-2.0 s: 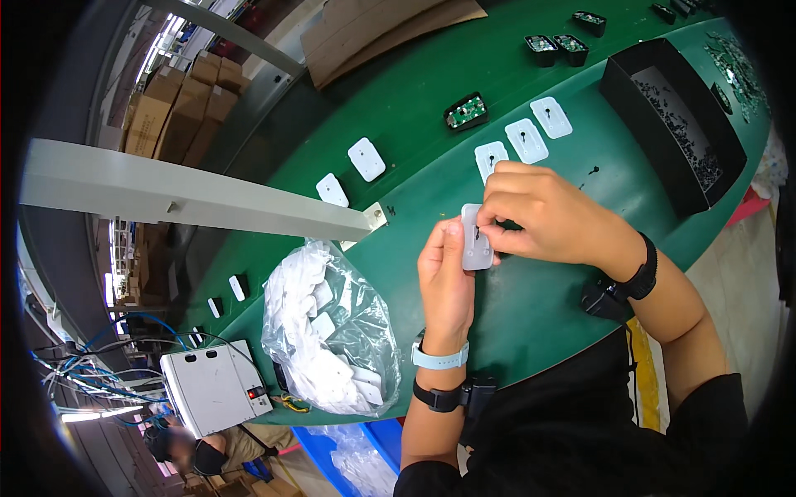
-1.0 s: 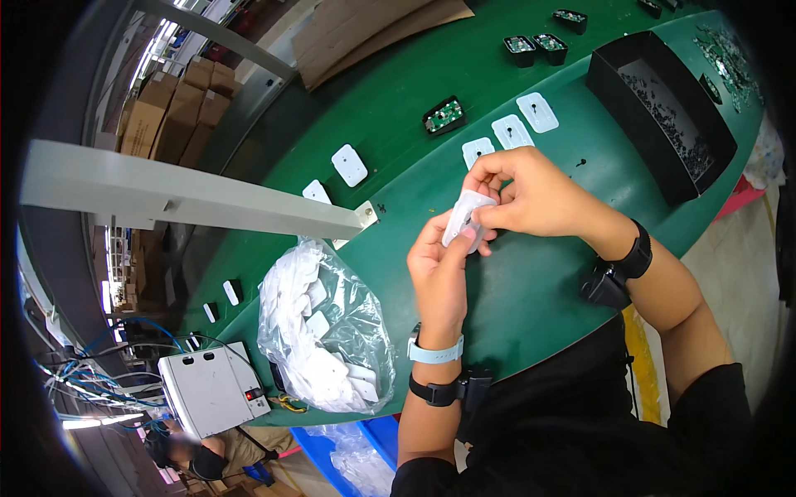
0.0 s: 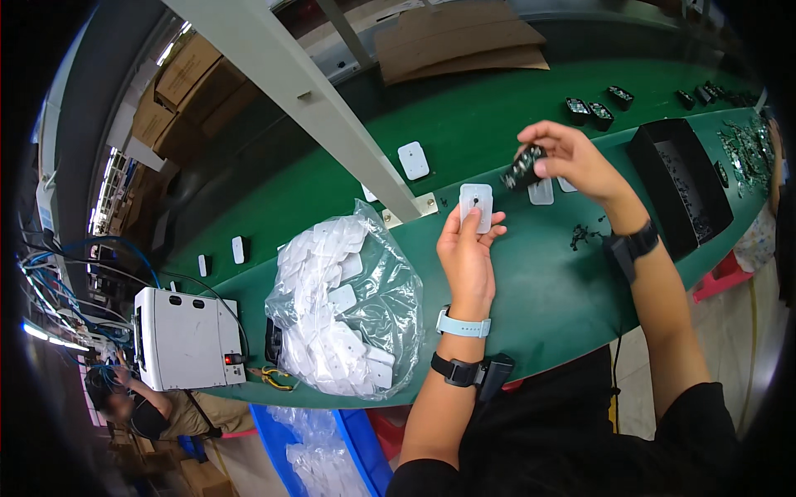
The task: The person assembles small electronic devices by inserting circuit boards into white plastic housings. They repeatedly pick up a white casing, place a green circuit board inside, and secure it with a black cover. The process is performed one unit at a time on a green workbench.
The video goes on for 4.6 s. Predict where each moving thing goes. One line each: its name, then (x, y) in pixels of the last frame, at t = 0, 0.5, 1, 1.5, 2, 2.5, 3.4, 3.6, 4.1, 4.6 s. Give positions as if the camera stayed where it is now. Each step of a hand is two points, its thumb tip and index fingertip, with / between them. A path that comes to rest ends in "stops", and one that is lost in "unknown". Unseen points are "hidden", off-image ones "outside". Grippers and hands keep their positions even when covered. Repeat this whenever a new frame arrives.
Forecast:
white plastic cover: (475, 207) (495, 205) (510, 203) (484, 210) (498, 211) (502, 210) (506, 210) (509, 211) (513, 216) (519, 227)
black housing with circuit board: (524, 166) (535, 203) (536, 199) (542, 228) (539, 257) stops
small black pin: (476, 203) (495, 201) (496, 215) (498, 229) (521, 226) (522, 223) (523, 218) (524, 208) (521, 209) (521, 227)
left hand: (474, 209)/(476, 198) (481, 212)/(490, 193) (511, 223)/(507, 201) (476, 218)/(480, 197) (513, 229)/(491, 199) (518, 235)/(493, 199) (509, 226)/(497, 200) (512, 226)/(498, 198) (517, 229)/(506, 202) (512, 238)/(516, 213)
right hand: (534, 166)/(521, 141) (531, 200)/(523, 182) (531, 203)/(527, 183) (556, 233)/(537, 213) (538, 228)/(536, 221) (535, 234)/(531, 230) (533, 225)/(536, 218) (534, 211)/(536, 205) (533, 211)/(537, 200) (536, 225)/(526, 209)

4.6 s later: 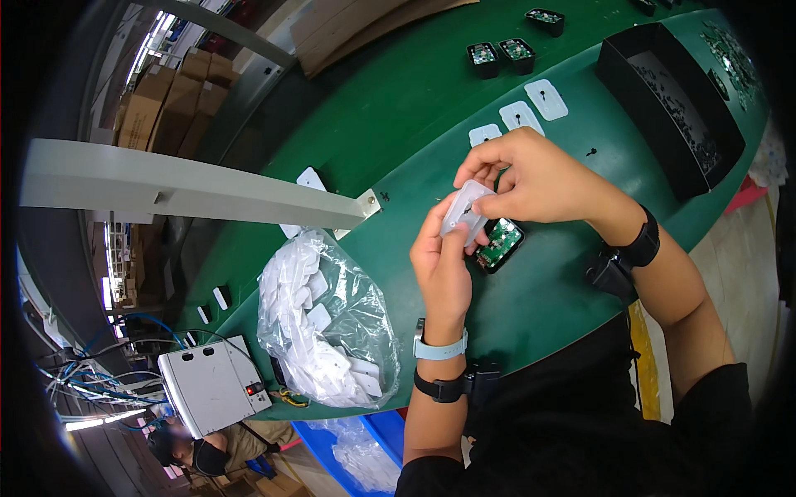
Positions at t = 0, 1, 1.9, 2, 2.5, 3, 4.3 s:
white plastic cover: (465, 211) (451, 214) (429, 198) (431, 196) (454, 188) (457, 194) (374, 137)
black housing with circuit board: (499, 245) (499, 245) (481, 203) (481, 191) (477, 188) (477, 194) (396, 136)
small black pin: (468, 210) (454, 215) (430, 191) (431, 189) hidden hidden hidden
left hand: (462, 225)/(462, 191) (449, 216)/(450, 207) (411, 213)/(427, 184) (417, 212)/(428, 178) (463, 214)/(450, 179) (475, 220)/(457, 184) (459, 206)/(432, 192)
right hand: (483, 206)/(467, 188) (476, 214)/(462, 189) (485, 201)/(470, 169) (483, 186)/(471, 158) (477, 186)/(473, 162) (482, 194)/(471, 170) (393, 122)/(382, 109)

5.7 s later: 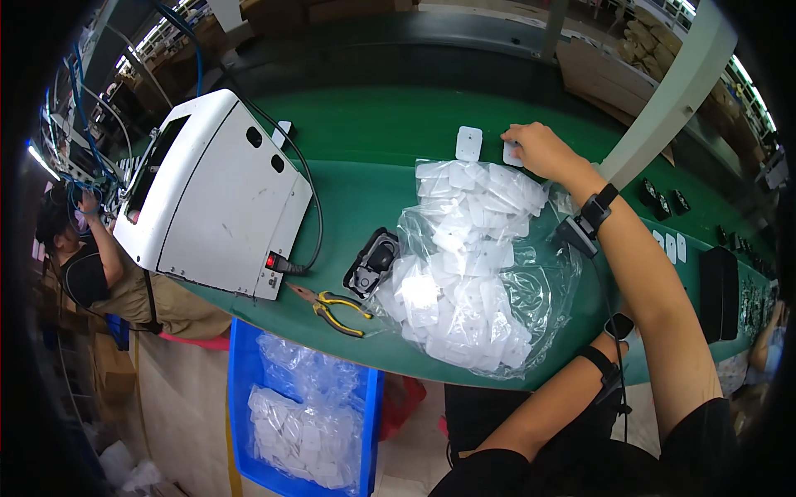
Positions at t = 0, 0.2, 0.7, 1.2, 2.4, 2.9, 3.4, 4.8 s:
black device with white cover: (512, 153) (506, 152) (504, 151) (504, 150) (489, 133) (482, 131) (477, 131) (476, 130)
left hand: (656, 290)/(655, 272) (655, 291)/(655, 273) (660, 290)/(660, 274) (659, 284)/(659, 275) (649, 271)/(647, 261) (653, 271)/(649, 260) (656, 274)/(651, 263) (637, 269)/(638, 256)
right hand: (515, 160)/(505, 136) (513, 165)/(501, 138) (514, 163)/(496, 144) (517, 159)/(495, 143) (487, 145)/(491, 131) (484, 146)/(488, 135) (475, 146)/(484, 143) (685, 215)/(685, 205)

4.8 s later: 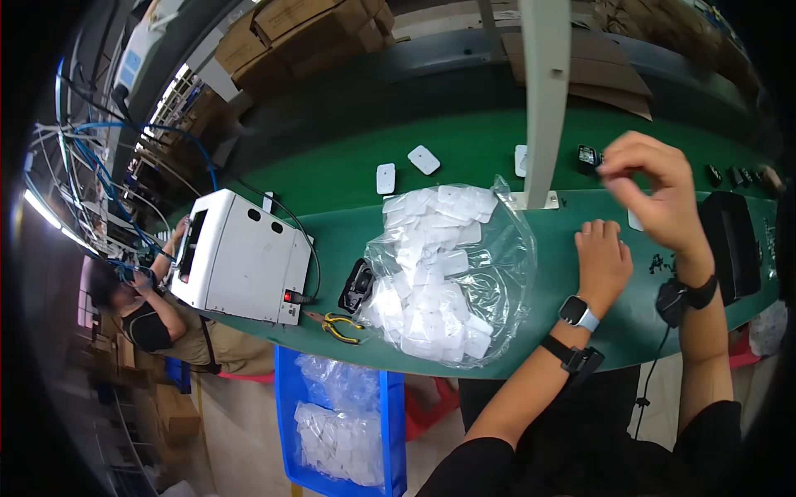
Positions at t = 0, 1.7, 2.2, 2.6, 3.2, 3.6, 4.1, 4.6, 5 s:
white plastic cover: hidden (605, 219) (618, 241) (624, 241) (632, 237) (633, 239) (631, 239) (586, 208) (572, 200)
black housing with circuit board: (615, 167) (615, 167) (615, 167) (615, 167) (615, 167) (615, 167) (615, 167) (615, 167) (584, 161)
small black pin: hidden hidden hidden (639, 247) (642, 233) (634, 239) (627, 239) (588, 204) (573, 196)
left hand: (618, 245)/(616, 231) (606, 230)/(597, 211) (617, 237)/(627, 226) (628, 248)/(629, 240) (636, 246)/(636, 237) (632, 242)/(631, 246) (625, 237)/(627, 241) (584, 208)/(589, 208) (572, 201)/(576, 195)
right hand: (612, 181)/(605, 171) (657, 274)/(657, 272) (653, 250)/(657, 248) (645, 249)/(650, 245) (646, 239)/(653, 235) (645, 238)/(644, 229) (644, 256)/(638, 228) (610, 175)/(609, 165) (581, 166)/(586, 155)

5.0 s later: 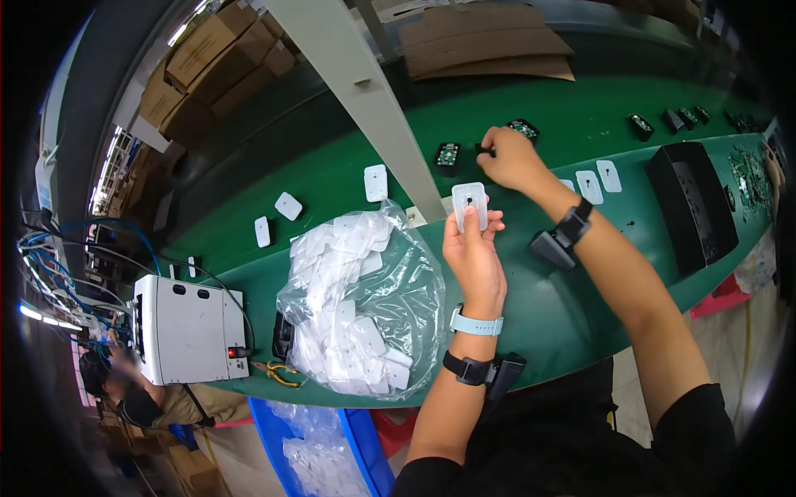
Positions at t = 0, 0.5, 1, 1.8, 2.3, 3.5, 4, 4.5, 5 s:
white plastic cover: (470, 206) (504, 210) (517, 211) (528, 215) (529, 217) (524, 222) (523, 218) (528, 226) (527, 140)
black housing with circuit board: (485, 153) (566, 206) (578, 202) (573, 203) (573, 202) (569, 203) (562, 184) (562, 188) (531, 149)
small black pin: (470, 201) (505, 203) (522, 205) hidden hidden hidden hidden hidden hidden
left hand: (469, 208)/(475, 199) (486, 213)/(504, 200) (513, 219)/(512, 199) (530, 229)/(526, 205) (535, 239)/(523, 204) (537, 246)/(522, 211) (523, 232)/(511, 201) (518, 232)/(510, 212) (536, 221)/(532, 216)
right hand: (484, 158)/(490, 144) (563, 222)/(559, 188) (559, 216)/(552, 193) (553, 217)/(544, 195) (554, 219)/(548, 197) (551, 227)/(551, 209) (536, 227)/(529, 194) (542, 230)/(533, 196) (532, 141)/(523, 125)

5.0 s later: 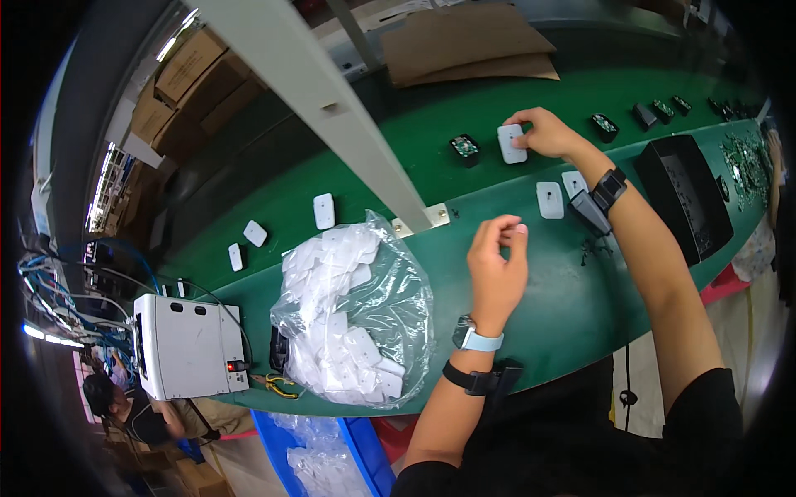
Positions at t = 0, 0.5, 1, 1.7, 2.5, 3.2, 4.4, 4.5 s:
white plastic cover: hidden hidden (339, 331) (490, 253) (524, 231) (515, 239) (521, 241) (523, 242)
left hand: (521, 226)/(517, 222) (477, 241)/(474, 235) (359, 345)/(339, 345) (485, 246)/(491, 237) (522, 241)/(515, 217) (528, 246)/(498, 212) (527, 247)/(512, 228) (527, 243)/(524, 230)
right hand: (516, 144)/(507, 129) (526, 163)/(520, 154) (582, 236)/(575, 237) (580, 254)/(574, 257) (546, 236)/(548, 230) (542, 246)/(549, 239) (536, 241)/(534, 229) (539, 245)/(537, 233)

